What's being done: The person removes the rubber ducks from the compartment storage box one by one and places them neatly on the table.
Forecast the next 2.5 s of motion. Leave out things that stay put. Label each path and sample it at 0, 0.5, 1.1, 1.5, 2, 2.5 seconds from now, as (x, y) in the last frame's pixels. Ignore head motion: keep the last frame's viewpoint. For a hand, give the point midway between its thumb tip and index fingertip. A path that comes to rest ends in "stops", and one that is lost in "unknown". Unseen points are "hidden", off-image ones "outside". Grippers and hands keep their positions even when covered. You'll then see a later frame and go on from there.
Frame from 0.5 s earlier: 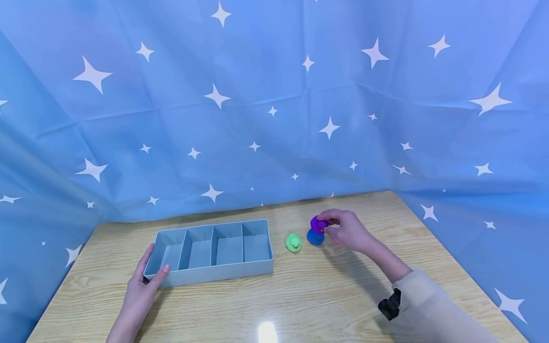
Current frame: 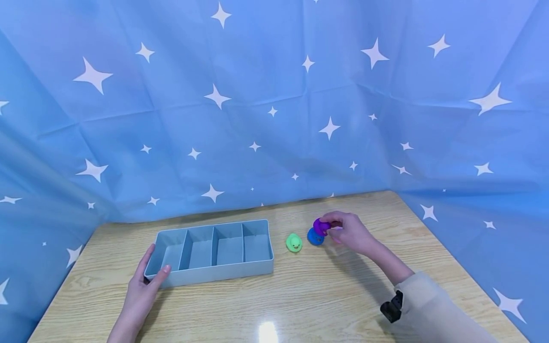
purple rubber duck: (321, 227) (331, 226) (347, 224) (355, 227) (358, 231) (361, 232)
right hand: (332, 228) (341, 226) (357, 226) (365, 228) (367, 232) (369, 233)

